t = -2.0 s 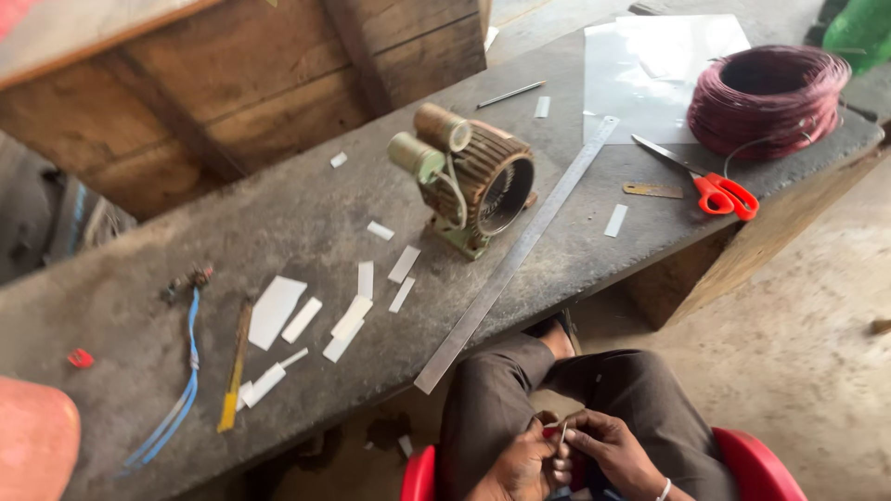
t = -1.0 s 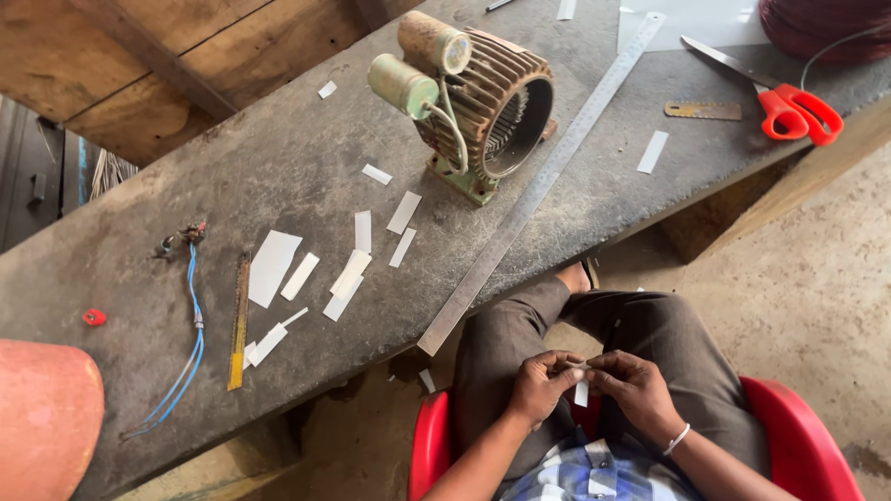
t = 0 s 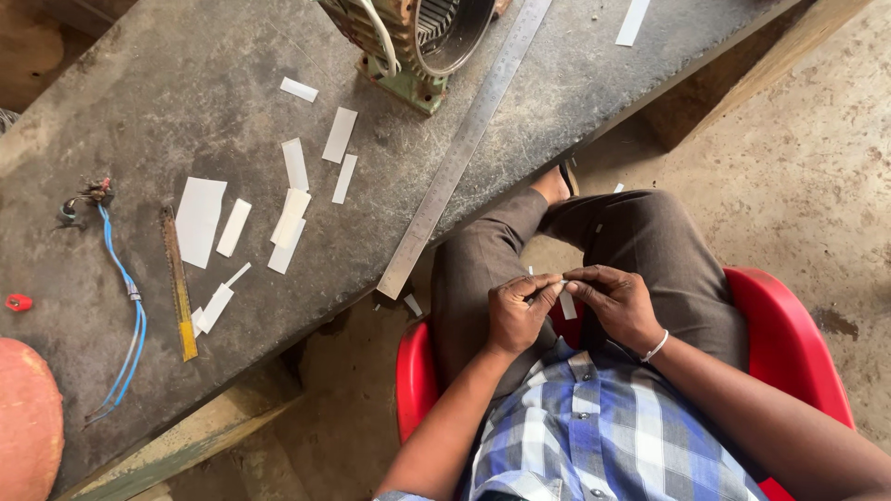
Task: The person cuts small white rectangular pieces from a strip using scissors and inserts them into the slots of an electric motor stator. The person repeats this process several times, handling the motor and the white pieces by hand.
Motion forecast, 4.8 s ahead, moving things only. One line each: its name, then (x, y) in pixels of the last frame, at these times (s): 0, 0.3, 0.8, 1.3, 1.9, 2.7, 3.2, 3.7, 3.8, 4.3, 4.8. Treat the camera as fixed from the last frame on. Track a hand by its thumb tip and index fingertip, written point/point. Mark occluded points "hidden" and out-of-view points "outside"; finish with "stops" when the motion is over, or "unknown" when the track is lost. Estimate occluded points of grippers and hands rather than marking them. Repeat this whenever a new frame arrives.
small folded white strip: (567, 301) (568, 302) (571, 303) (569, 296) (581, 294) (571, 295) (571, 296) (589, 251) (590, 253) hidden hidden
left hand: (558, 284)/(558, 275) (562, 285)/(562, 275) (567, 288)/(566, 282) (566, 278)/(563, 279) (572, 280)/(575, 284) (567, 276)/(571, 283) (569, 283)/(570, 289) (582, 270)/(579, 263) (576, 255)/(572, 253) stops
right hand: (570, 287)/(566, 278) (571, 288)/(569, 281) (577, 286)/(575, 283) (576, 281)/(571, 279) (577, 273)/(574, 277) (573, 273)/(571, 277) (574, 279)/(571, 281) (602, 236)/(592, 218) (591, 239)/(580, 220) (561, 242)/(558, 238) (561, 240)/(556, 230)

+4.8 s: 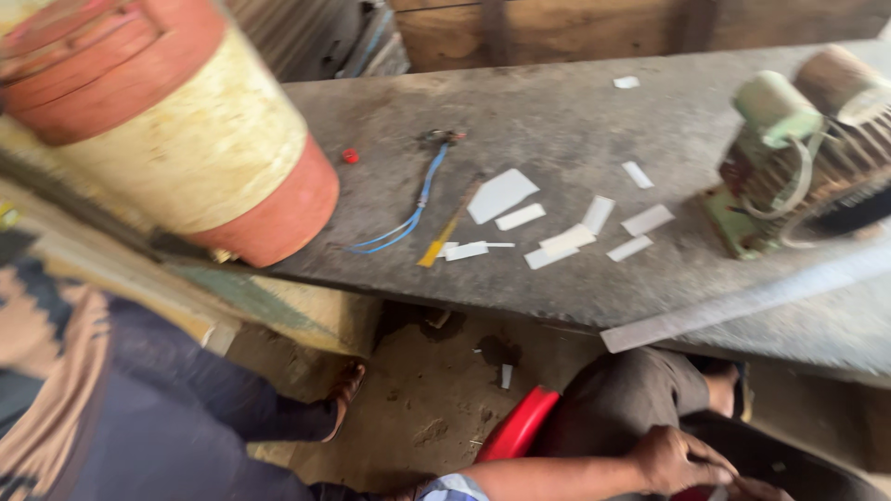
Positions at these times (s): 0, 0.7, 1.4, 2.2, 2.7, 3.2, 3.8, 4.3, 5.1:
long steel ruler: (773, 296) (773, 296) (773, 296) (773, 296) (854, 271) (876, 250) (817, 265) (829, 265) (830, 274)
small folded white strip: hidden outside outside outside (656, 414) (597, 309) stops
left hand: (739, 478)/(734, 474) (722, 495)/(720, 487) (722, 496)/(718, 492) outside (584, 304)/(583, 294) (614, 359)/(608, 313) (588, 344)/(610, 315) (590, 339)/(596, 307) (594, 337)/(600, 324)
right hand: (723, 457)/(722, 445) outside outside outside (624, 366)/(606, 318) (650, 320)/(643, 303) (614, 312)/(602, 296) (614, 308)/(598, 291) (626, 306)/(619, 293)

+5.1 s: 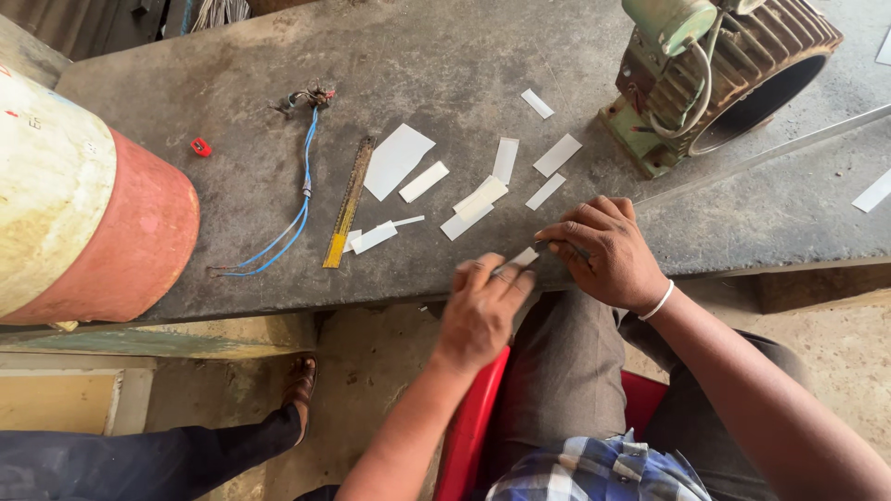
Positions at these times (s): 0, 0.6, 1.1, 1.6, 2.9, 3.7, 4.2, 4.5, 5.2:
long steel ruler: (731, 170) (727, 166) (719, 166) (717, 163) (743, 151) stops
small folded white strip: (522, 259) (517, 253) (515, 250) (511, 246) (532, 341) (582, 342) (606, 343) (619, 339) (618, 342)
left hand: (526, 286)/(529, 271) (548, 307)/(530, 256) (528, 298)/(527, 256) (522, 293)/(517, 248) (524, 320)/(525, 316) (615, 341)/(612, 331) (608, 333)/(603, 327) (615, 333)/(609, 327) (621, 333)/(609, 331)
right hand: (551, 250)/(540, 238) (545, 248)/(523, 235) (525, 242)/(511, 226) (524, 240)/(505, 222) (550, 340)/(545, 317) (611, 356)/(603, 340) (614, 348)/(598, 335) (613, 345)/(605, 328) (609, 345)/(598, 333)

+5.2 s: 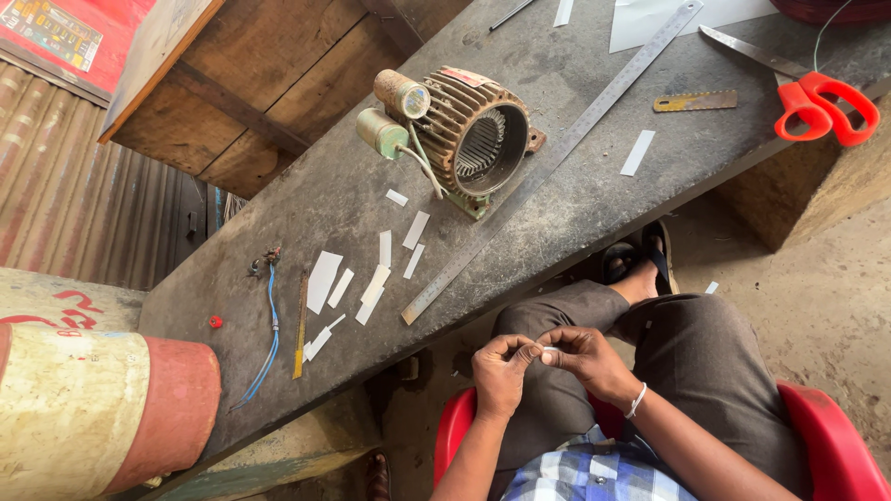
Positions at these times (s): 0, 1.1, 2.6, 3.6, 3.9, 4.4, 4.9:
ribbed electric motor stator: (471, 134) (471, 134) (471, 134) (496, 99) (489, 101) (488, 113) (476, 120)
small folded white strip: (548, 351) (542, 352) hidden (571, 323) stops
left hand: (540, 344)/(535, 345) (541, 346)/(535, 346) (572, 305)/(570, 297) (489, 12)/(457, 38) (480, 35)/(456, 33) (502, 50)/(459, 22) (488, 35)/(454, 37)
right hand: (542, 357)/(538, 348) (545, 356)/(542, 351) (577, 332)/(576, 316) (573, 333)/(575, 324) stops

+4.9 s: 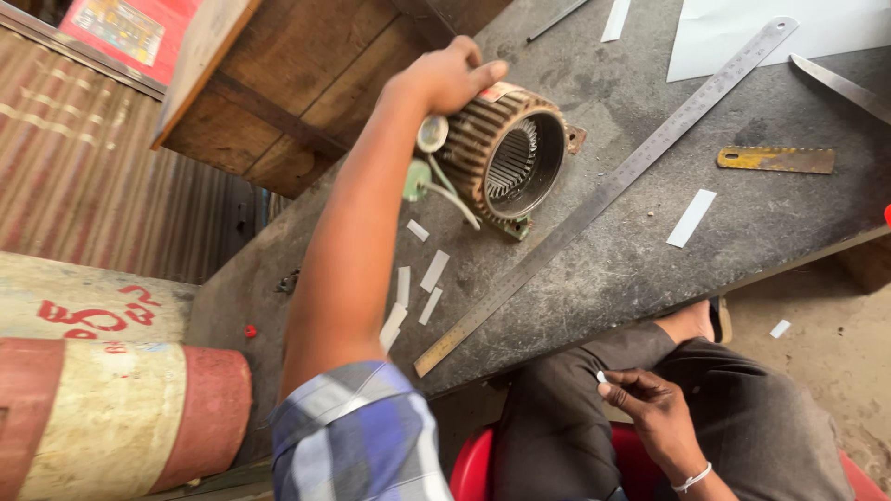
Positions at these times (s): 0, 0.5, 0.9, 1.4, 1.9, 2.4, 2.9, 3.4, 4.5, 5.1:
ribbed electric motor stator: (504, 153) (462, 190) (453, 204) (484, 179) (498, 157) (499, 155) (498, 155) (502, 153) (498, 153) (488, 153)
small folded white strip: (601, 377) (591, 380) (586, 387) (584, 391) (580, 287) hidden hidden hidden hidden hidden
left hand: (516, 66)/(480, 62) (403, 129)/(398, 143) (379, 153)/(387, 162) (402, 146)/(415, 142) (445, 167)/(426, 132) (455, 167)/(433, 131) (453, 167)/(432, 130) (459, 165)/(437, 129) (456, 164)/(433, 127) (447, 168)/(428, 130)
right hand: (605, 389)/(603, 378) (594, 393)/(596, 380) (590, 400)/(590, 390) (586, 405)/(588, 391) (588, 304)/(601, 305) (551, 163)/(555, 160) (547, 167)/(551, 164) (539, 164)/(542, 160) (546, 160)/(558, 164) (549, 172)/(565, 177)

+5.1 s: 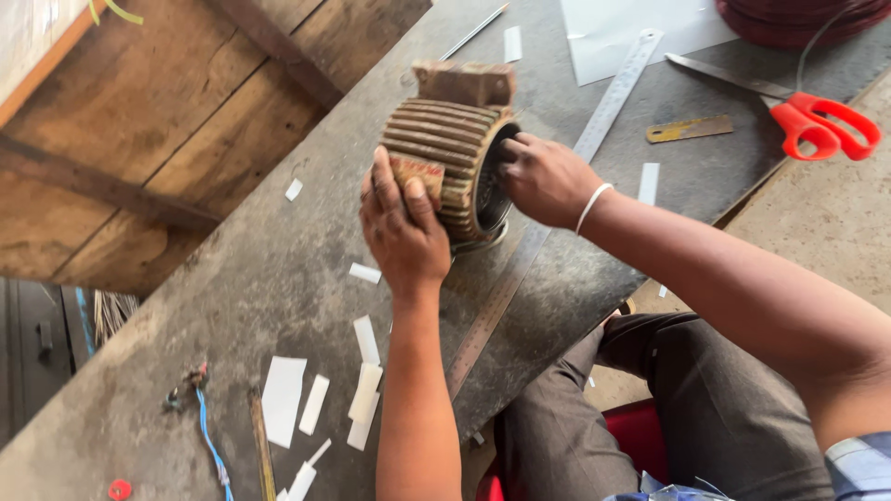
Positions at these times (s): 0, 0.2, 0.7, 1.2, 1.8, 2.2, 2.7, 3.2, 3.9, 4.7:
white rectangular strip: (361, 427) (361, 427) (361, 427) (361, 427) (361, 427) (363, 414) (522, 459) (619, 411) (595, 397) (590, 412)
white rectangular strip: (397, 317) (397, 317) (397, 317) (397, 317) (397, 317) (397, 317) (397, 317) (396, 304) (590, 416) (609, 450)
left hand: (415, 183)/(378, 149) (410, 185)/(376, 150) (409, 186)/(374, 154) (407, 174)/(376, 142) (387, 204)/(358, 168) (377, 436)/(351, 416) (503, 486)/(501, 475) (595, 413)/(595, 401) (591, 403)/(592, 398) (594, 420)/(606, 412)
right hand: (500, 179)/(513, 182) (503, 180)/(499, 178) (491, 182)/(484, 163) (534, 131)/(530, 125) (624, 389)/(617, 376) (609, 409)/(601, 396) (605, 418)/(594, 405) (394, 309)/(389, 262) (603, 406)/(587, 360) (607, 428)/(614, 393)

